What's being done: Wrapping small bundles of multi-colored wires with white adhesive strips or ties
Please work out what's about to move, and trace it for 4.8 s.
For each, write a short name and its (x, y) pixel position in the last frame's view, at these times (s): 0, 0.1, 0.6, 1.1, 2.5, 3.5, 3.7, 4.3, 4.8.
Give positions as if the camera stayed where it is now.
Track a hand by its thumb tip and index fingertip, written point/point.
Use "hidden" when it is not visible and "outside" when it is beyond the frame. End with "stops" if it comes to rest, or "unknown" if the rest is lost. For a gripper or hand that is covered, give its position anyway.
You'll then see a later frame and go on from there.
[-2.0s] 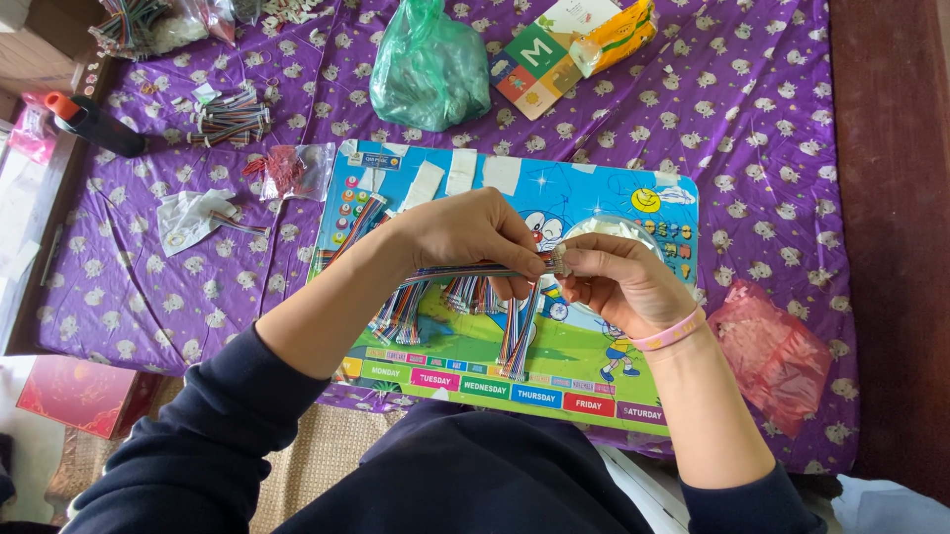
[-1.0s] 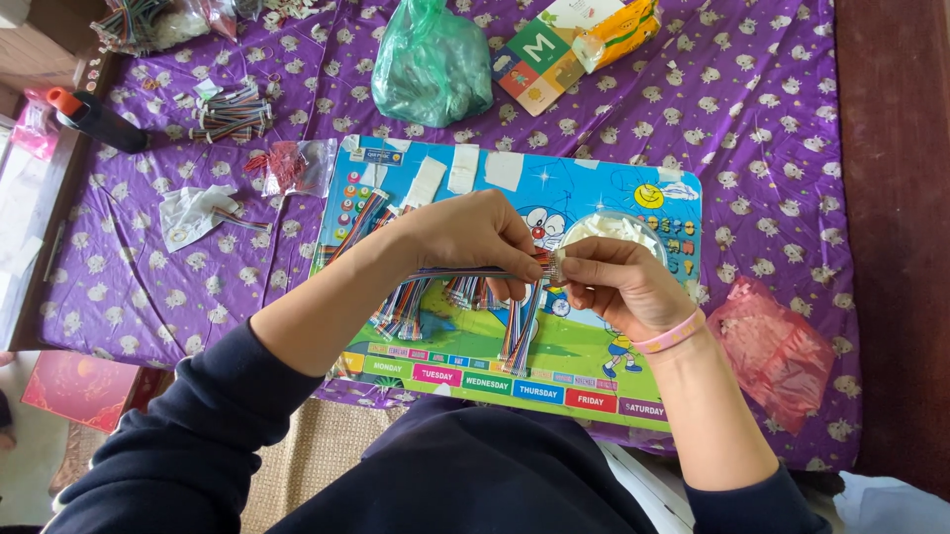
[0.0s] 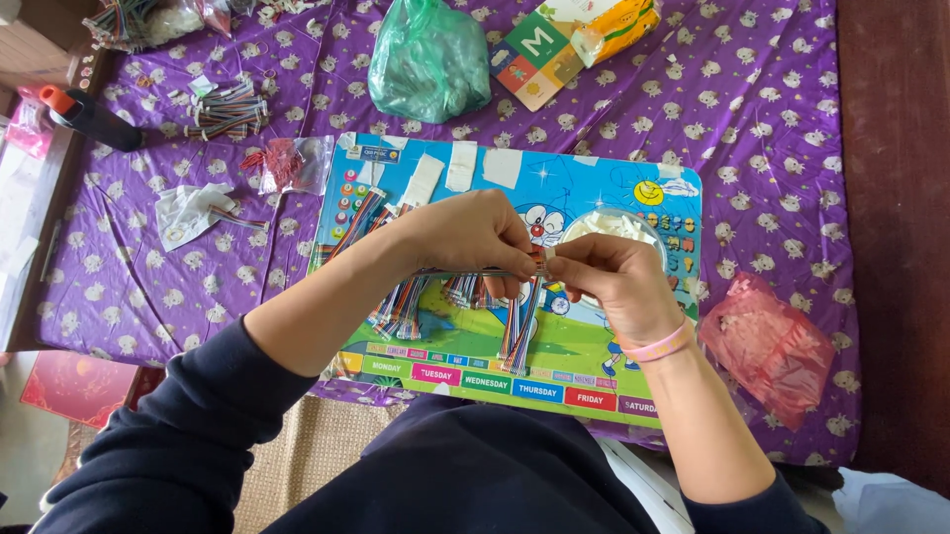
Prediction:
multi-colored wire bundle: (482, 273) (486, 274) (496, 281) (529, 274) hidden hidden hidden hidden hidden
multi-colored wire bundle: hidden hidden hidden hidden hidden (515, 210) (500, 238) (506, 315) (505, 317)
left hand: (532, 273)/(534, 280) (533, 270)/(540, 280) (525, 273)/(529, 291) (531, 271)/(531, 295) (470, 283)/(455, 289) (540, 260)/(540, 275) (496, 183)/(512, 192) (553, 275)/(549, 284) (548, 273)/(542, 281)
right hand: (547, 265)/(548, 257) (551, 261)/(550, 254) (546, 267)/(549, 263) (548, 270)/(549, 266) (533, 266)/(529, 267) (528, 295)/(531, 305) (522, 313)/(527, 327) (562, 231)/(553, 265) (558, 228)/(560, 264)

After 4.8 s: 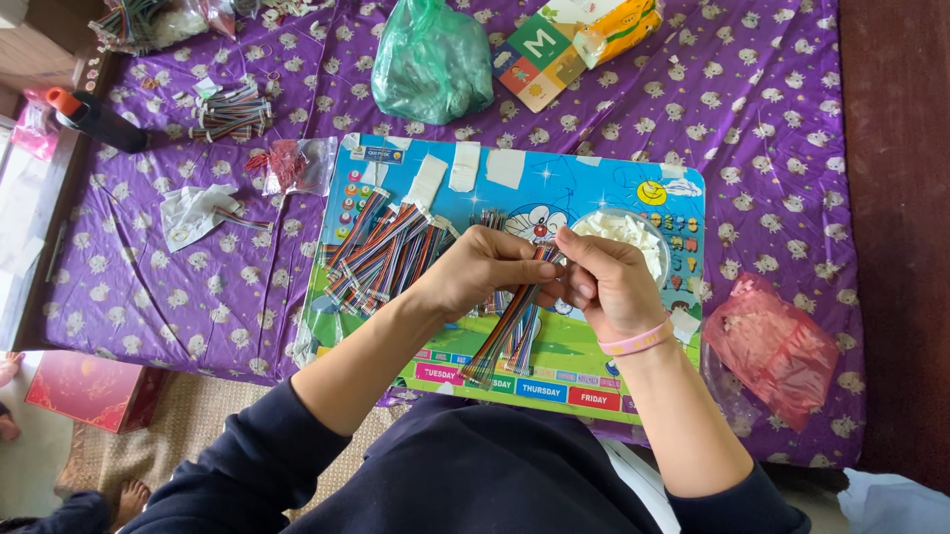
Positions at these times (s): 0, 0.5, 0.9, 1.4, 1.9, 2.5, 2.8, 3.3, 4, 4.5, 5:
multi-colored wire bundle: (509, 316) (489, 309) (477, 318) (469, 316) (459, 309) (462, 299) (462, 299) (463, 301) (462, 303) (466, 306) (500, 301)
left hand: (552, 271)/(546, 280) (546, 268)/(547, 277) (541, 291)/(545, 297) (536, 298)/(543, 300) (527, 308)/(528, 311) (530, 300)/(531, 303) (531, 298)/(531, 303) (529, 301)/(530, 306) (529, 303)/(527, 309) (528, 300)/(530, 304) (530, 292)/(532, 302)
right hand: (562, 227)/(564, 263) (554, 230)/(556, 268) (553, 273)/(545, 233) (550, 295)/(539, 289) (558, 279)/(548, 271) (559, 285)/(545, 270) (559, 283)/(548, 271) (559, 285)/(545, 272) (551, 287)/(542, 275) (548, 290)/(542, 286) (538, 288)/(539, 282)

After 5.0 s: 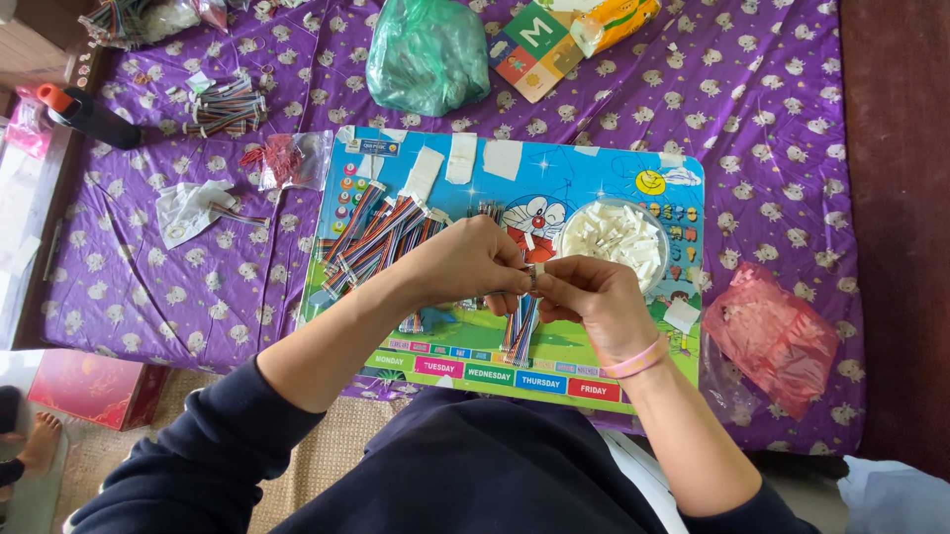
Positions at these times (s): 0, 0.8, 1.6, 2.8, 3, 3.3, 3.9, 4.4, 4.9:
multi-colored wire bundle: (497, 294) (487, 283) (496, 283) (526, 269) (536, 268) (536, 260) (420, 263) (411, 254) hidden
small white connector: (539, 273) (548, 269) (553, 266) (542, 264) (551, 260) (553, 258) (448, 225) (446, 224) hidden
left hand: (527, 284)/(529, 294) (528, 255)/(528, 267) (520, 264)/(528, 274) (527, 265)/(522, 278) (541, 254)/(538, 258) (532, 268)/(516, 266) (430, 235)/(424, 230) (479, 298)/(453, 280) (493, 255)/(494, 264)
right hand: (536, 280)/(537, 274) (551, 276)/(549, 273) (552, 272)/(551, 267) (543, 265)/(541, 263) (551, 260)/(548, 260) (556, 258)/(552, 259) (594, 261)/(595, 238) (593, 267)/(596, 247) (608, 240)/(608, 233)

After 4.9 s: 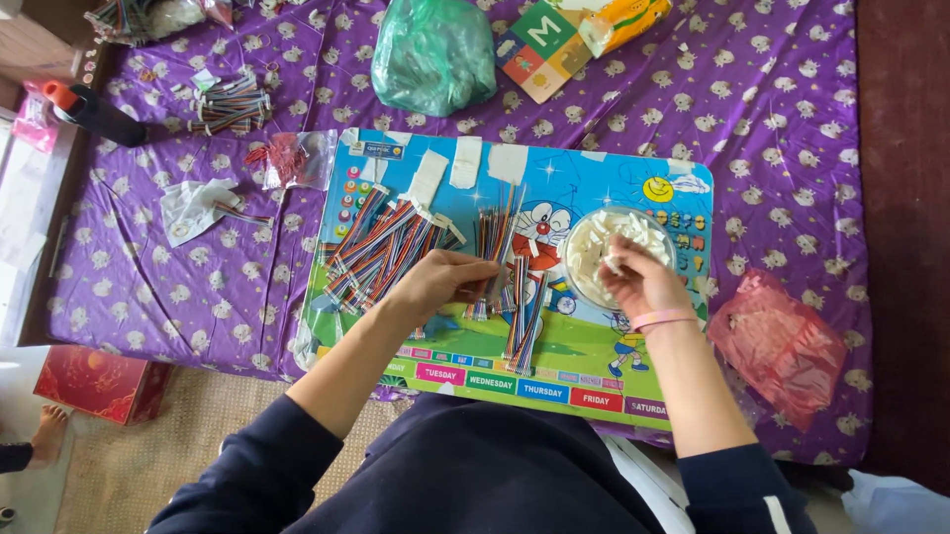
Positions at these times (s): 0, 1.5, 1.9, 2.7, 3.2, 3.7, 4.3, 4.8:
multi-colored wire bundle: (503, 245) (507, 317) (503, 321) (492, 304) (479, 301) (479, 298) (475, 295) (464, 296)
small white connector: (612, 264) hidden hidden hidden hidden hidden hidden (549, 284)
left hand: (499, 266)/(500, 274) (548, 281)/(540, 286) (549, 285)/(541, 287) (548, 263)/(549, 274) (540, 270)/(544, 281) (544, 271)/(548, 283) (540, 278)/(547, 285) (527, 298)/(530, 304)
right hand: (616, 250)/(616, 243) (547, 232)/(557, 270) (537, 225)/(546, 265) (547, 217)/(547, 268) (558, 261)/(546, 244) (556, 277)/(548, 265) (555, 284)/(544, 257) (558, 290)/(544, 269)

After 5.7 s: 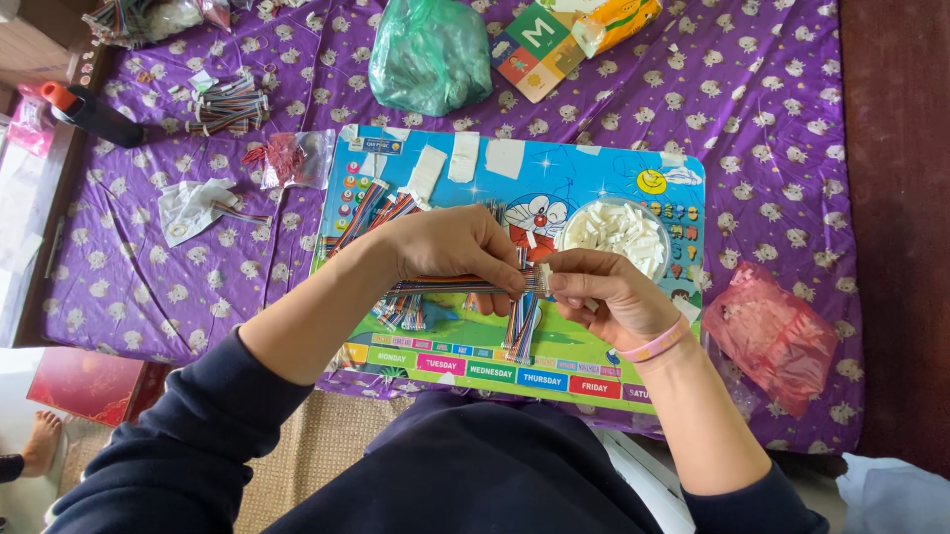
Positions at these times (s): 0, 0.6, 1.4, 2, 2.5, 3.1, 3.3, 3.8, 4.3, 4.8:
multi-colored wire bundle: (463, 283) (459, 297) (496, 303) (525, 282) (540, 271) (541, 267) (540, 270) (416, 277) (355, 247) (377, 251)
small white connector: (545, 277) (543, 282) (531, 288) (542, 271) (559, 258) (556, 258) (553, 261) (509, 257) (466, 253) (425, 249)
left hand: (523, 288)/(526, 293) (526, 293)/(530, 297) (509, 296)/(508, 312) (526, 275)/(514, 302) (536, 277)/(531, 277) (525, 284)/(523, 284) (525, 273)/(528, 273) (524, 278)/(523, 277) (435, 239)/(432, 235) (470, 278)/(460, 283)
right hand: (552, 284)/(543, 264) (547, 287)/(542, 274) (524, 300)/(523, 287) (540, 279)/(542, 269) (564, 264)/(557, 258) (559, 266)/(555, 259) (556, 268)/(553, 261) (549, 263)/(543, 257) (555, 231)/(540, 236) (545, 254)/(536, 256)

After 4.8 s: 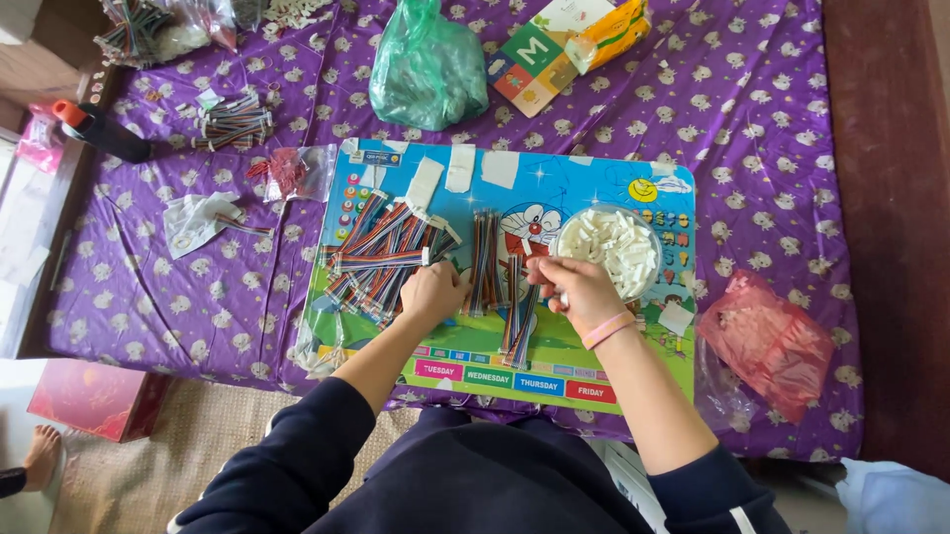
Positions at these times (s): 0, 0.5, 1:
multi-colored wire bundle: hidden (491, 261) (507, 221)
left hand: (468, 286)/(458, 292) (492, 284)/(482, 296) (523, 279)/(528, 285)
right hand: (540, 261)/(531, 262) (516, 292)/(514, 296) (514, 296)/(515, 304)

